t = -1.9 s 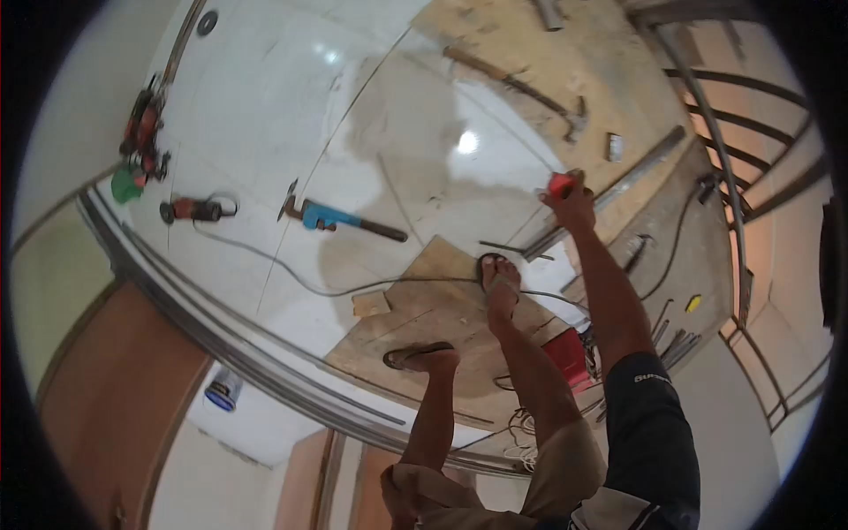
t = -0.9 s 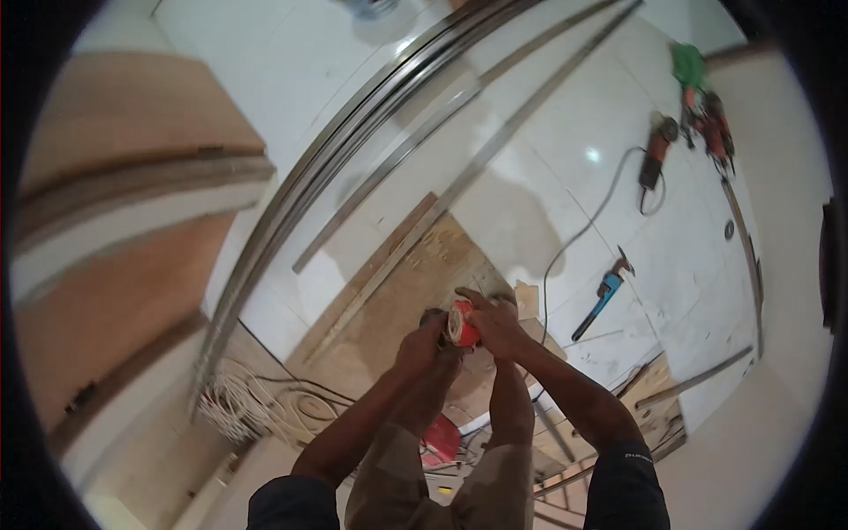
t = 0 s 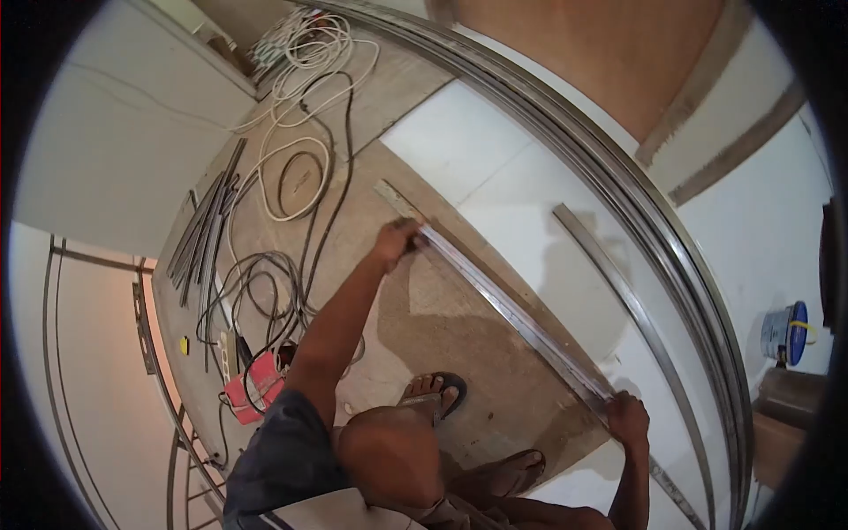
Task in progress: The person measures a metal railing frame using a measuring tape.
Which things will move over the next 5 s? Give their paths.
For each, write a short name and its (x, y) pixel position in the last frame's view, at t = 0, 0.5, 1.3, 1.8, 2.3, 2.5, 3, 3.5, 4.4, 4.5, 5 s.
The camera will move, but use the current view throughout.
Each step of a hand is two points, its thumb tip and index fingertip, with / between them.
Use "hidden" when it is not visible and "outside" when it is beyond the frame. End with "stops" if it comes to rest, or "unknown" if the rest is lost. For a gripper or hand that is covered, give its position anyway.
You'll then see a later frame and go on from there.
red tape measure: (612, 404) (588, 389) (594, 389) (629, 423) (632, 442) (633, 442) (635, 447) stops
left hand: (422, 220)/(425, 227) (377, 180)/(375, 179) (378, 183)/(373, 186) (376, 185)/(375, 189) (399, 190)/(387, 183) (503, 302)/(516, 278) (534, 353)/(554, 341) (523, 343)/(539, 330) (560, 367)/(562, 362) stops
right hand: (608, 403)/(615, 405) (591, 395)/(593, 392) (594, 395)/(598, 393) (622, 427)/(626, 422) (631, 443)/(634, 439) (631, 443)/(634, 441) (629, 446)/(633, 442) (629, 448)/(633, 446) (626, 449)/(635, 445) (625, 450)/(635, 446) (621, 444)/(634, 444)

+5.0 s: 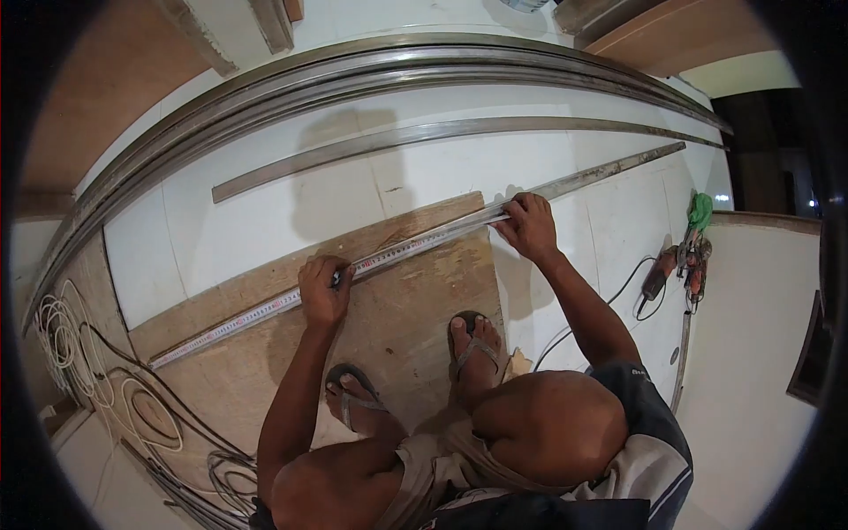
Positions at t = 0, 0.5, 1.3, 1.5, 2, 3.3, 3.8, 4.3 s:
red tape measure: (511, 216) (514, 227) (517, 227) (519, 224) (494, 224) (511, 216) (521, 230) hidden
dark marker pen: (337, 278) (334, 278) (334, 279) (335, 279) (335, 276) (340, 276) (287, 331) hidden
left hand: (350, 270)/(344, 267) (350, 270)/(345, 267) (351, 270)/(344, 267) (351, 270)/(343, 267) (352, 269)/(346, 266) (352, 269)/(347, 265) (299, 321)/(289, 314) unknown
right hand: (497, 224)/(507, 208) (454, 232)/(454, 223) (458, 230)/(459, 222) (464, 229)/(463, 220) (486, 226)/(492, 217) (505, 217)/(510, 206) (540, 250)/(533, 236) unknown

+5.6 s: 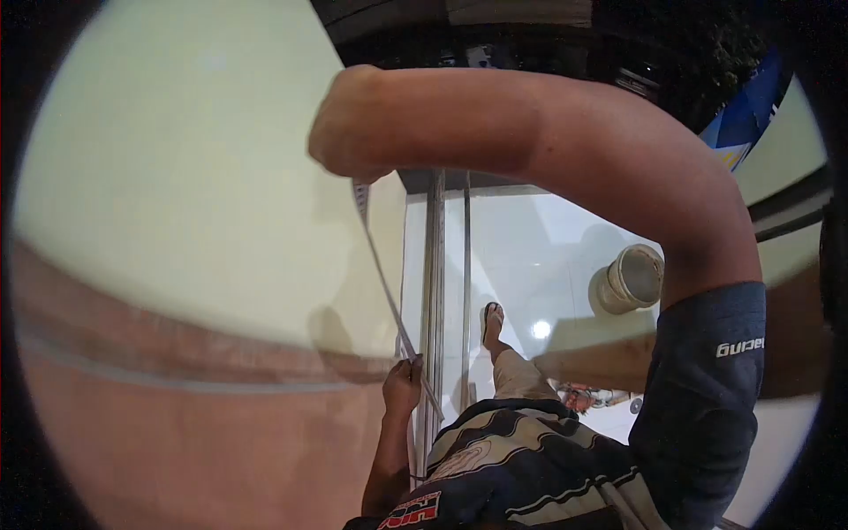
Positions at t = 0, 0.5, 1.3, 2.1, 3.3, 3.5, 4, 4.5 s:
red tape measure: (360, 175) (454, 97) (464, 76) (460, 68) (416, 95) (410, 94) (404, 88) (390, 91)
left hand: (419, 362)/(418, 365) (402, 195)/(400, 198) (408, 125)/(410, 123) (410, 111)/(409, 109) (405, 127)/(402, 126) (401, 124)/(399, 125) (389, 114)/(384, 108) (383, 128)/(380, 130)
right hand: (376, 157)/(375, 153) (443, 50)/(446, 46) (442, 51)/(446, 51) (448, 50)/(445, 47) (419, 61)/(417, 59) (410, 62)/(408, 59) (387, 79)/(384, 76) (372, 76)/(372, 76)

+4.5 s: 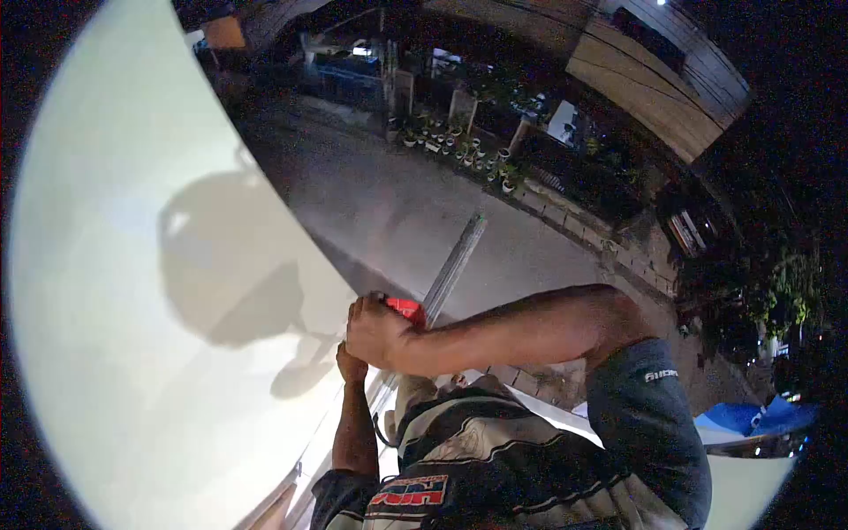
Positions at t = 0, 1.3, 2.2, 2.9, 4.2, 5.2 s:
red tape measure: (403, 311) (338, 297) (323, 288) (320, 312) (316, 310) (317, 318)
left hand: (364, 340)/(359, 338) (334, 338)/(335, 336) (318, 334)/(321, 328) (324, 333)/(326, 331) (321, 332)/(323, 331) (314, 333)/(313, 336)
right hand: (369, 333)/(371, 321) (321, 338)/(318, 329) (310, 323)/(312, 314) stops

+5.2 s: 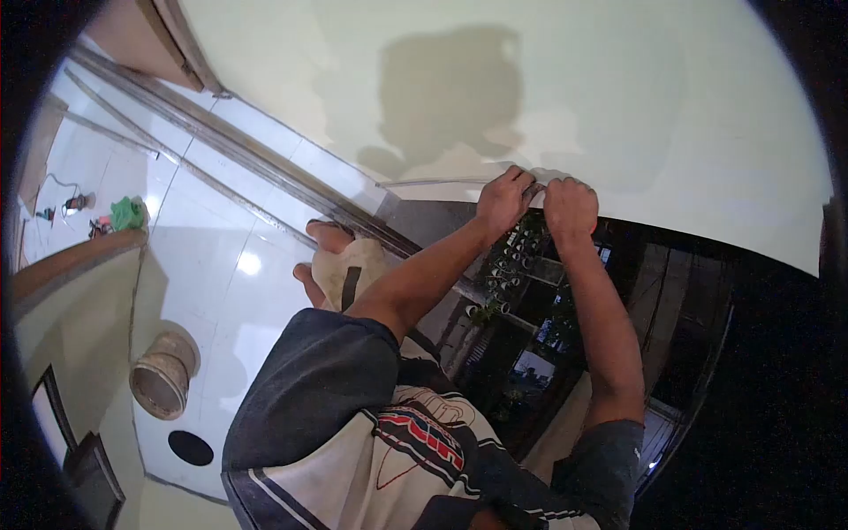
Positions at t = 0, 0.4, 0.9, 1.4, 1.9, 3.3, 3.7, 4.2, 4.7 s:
red tape measure: (554, 197) (573, 227) (592, 431) (579, 376) (565, 367) (535, 346) (522, 337) (522, 331) (523, 327)
right hand: (556, 191)/(558, 193) (580, 230)/(591, 232) (593, 424)/(599, 422) (609, 403)/(608, 403) (593, 388)/(591, 392) (570, 369)/(564, 375) (558, 360)/(553, 363) (551, 351)/(546, 352) (557, 351)/(550, 351)

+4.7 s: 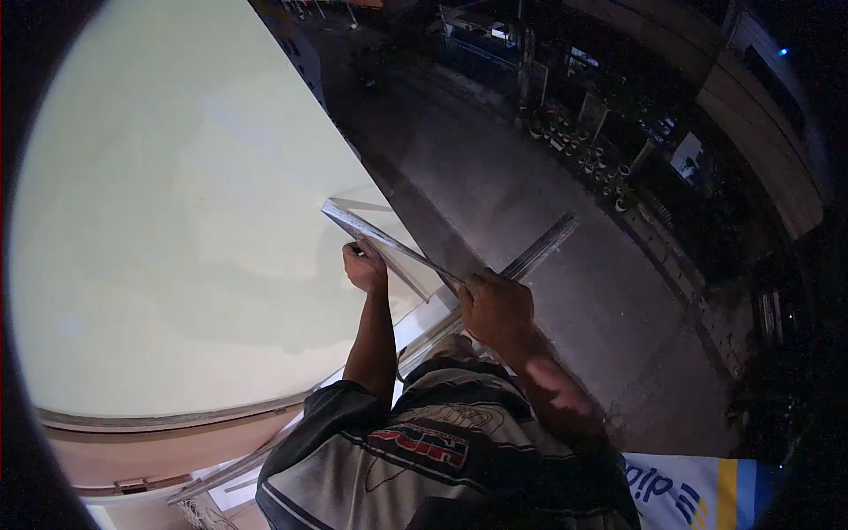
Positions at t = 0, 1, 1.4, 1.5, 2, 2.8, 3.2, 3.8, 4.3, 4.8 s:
red tape measure: (470, 289) (468, 291) (461, 294) (459, 297) (456, 297) (465, 314) (479, 325) (484, 322) (481, 324) (478, 303)

